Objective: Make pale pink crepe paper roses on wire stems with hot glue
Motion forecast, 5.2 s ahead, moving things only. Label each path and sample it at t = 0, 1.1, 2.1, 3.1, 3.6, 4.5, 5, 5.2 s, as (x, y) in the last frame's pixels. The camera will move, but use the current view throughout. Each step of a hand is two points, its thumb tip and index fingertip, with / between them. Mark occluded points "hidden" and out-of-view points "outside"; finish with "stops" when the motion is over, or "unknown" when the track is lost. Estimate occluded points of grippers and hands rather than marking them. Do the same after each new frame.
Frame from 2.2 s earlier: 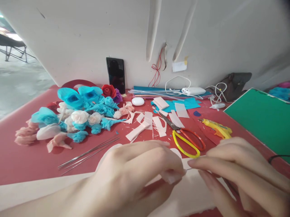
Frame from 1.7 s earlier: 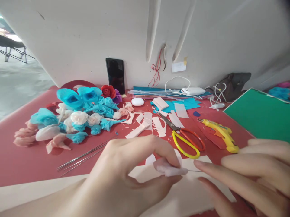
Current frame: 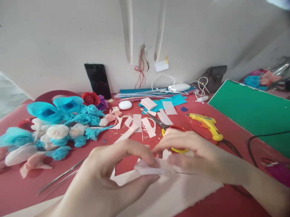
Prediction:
pale pink crepe paper rosebud on wire stem: (150, 169) (139, 146) (146, 151) (110, 112) (116, 117) (149, 178) (151, 160) (150, 161)
left hand: (146, 170)/(155, 169) (145, 147)/(136, 141) (148, 154)/(146, 149) (119, 108)/(110, 110) (124, 116)/(116, 116) (144, 177)/(160, 183) (154, 169)/(155, 162) (156, 172)/(158, 166)
right hand: (165, 156)/(156, 157) (173, 145)/(158, 116) (160, 155)/(158, 158) (173, 119)/(168, 120) (178, 113)/(174, 113) (160, 177)/(160, 185) (165, 170)/(157, 173) (163, 169)/(157, 175)

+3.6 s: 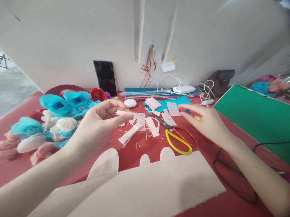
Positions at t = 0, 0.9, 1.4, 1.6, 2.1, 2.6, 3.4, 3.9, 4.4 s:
pale pink crepe paper rosebud on wire stem: (126, 113) (157, 173) (159, 156) (159, 157) (157, 156) (156, 159) (156, 159) (157, 164) (158, 165)
left hand: (133, 112)/(126, 112) (151, 173)/(171, 177) (162, 165)/(164, 158) (164, 168)/(167, 162) (159, 163)/(162, 166) (157, 166)/(163, 167) (159, 168)/(163, 161) (158, 172)/(162, 166) (158, 169)/(163, 169)
right hand: (184, 114)/(180, 113) (168, 173)/(167, 181) (173, 167)/(166, 169) (171, 166)/(167, 170) (171, 163)/(169, 168) (171, 162)/(168, 165) (170, 161)/(168, 165) (170, 165)/(167, 169) (170, 163)/(167, 168)

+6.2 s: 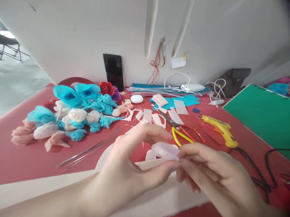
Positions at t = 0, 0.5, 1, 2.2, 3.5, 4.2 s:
pale pink crepe paper rosebud on wire stem: (166, 151) (169, 153) (168, 155) (169, 162) (171, 160) (167, 159)
left hand: (168, 162)/(173, 145) (173, 164)/(170, 145) (175, 165)/(169, 146) (178, 170)/(169, 153) (175, 168)/(186, 166) (170, 162)/(175, 163)
right hand: (182, 160)/(176, 169) (184, 160)/(178, 169) (182, 161)/(177, 174) (179, 165)/(176, 165) (189, 163)/(183, 170) (183, 161)/(182, 169)

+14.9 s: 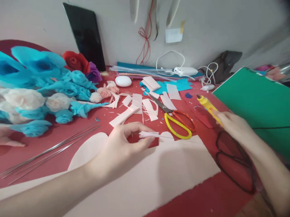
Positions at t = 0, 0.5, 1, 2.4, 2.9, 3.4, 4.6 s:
pale pink crepe paper rosebud on wire stem: (150, 134) (150, 136) (151, 138) (151, 138) (152, 138) (155, 140) (153, 143)
yellow hot glue gun: (211, 109) (213, 115) stops
left hand: (153, 138)/(155, 140) (154, 139)/(156, 141) (152, 141)/(158, 142) (154, 141)/(159, 143) (155, 142)/(160, 142) (156, 143)/(164, 145) (156, 147)/(161, 150)
right hand: (212, 114)/(211, 116) (183, 133)/(182, 125) (160, 138)/(161, 139) (163, 142)/(163, 140) unknown

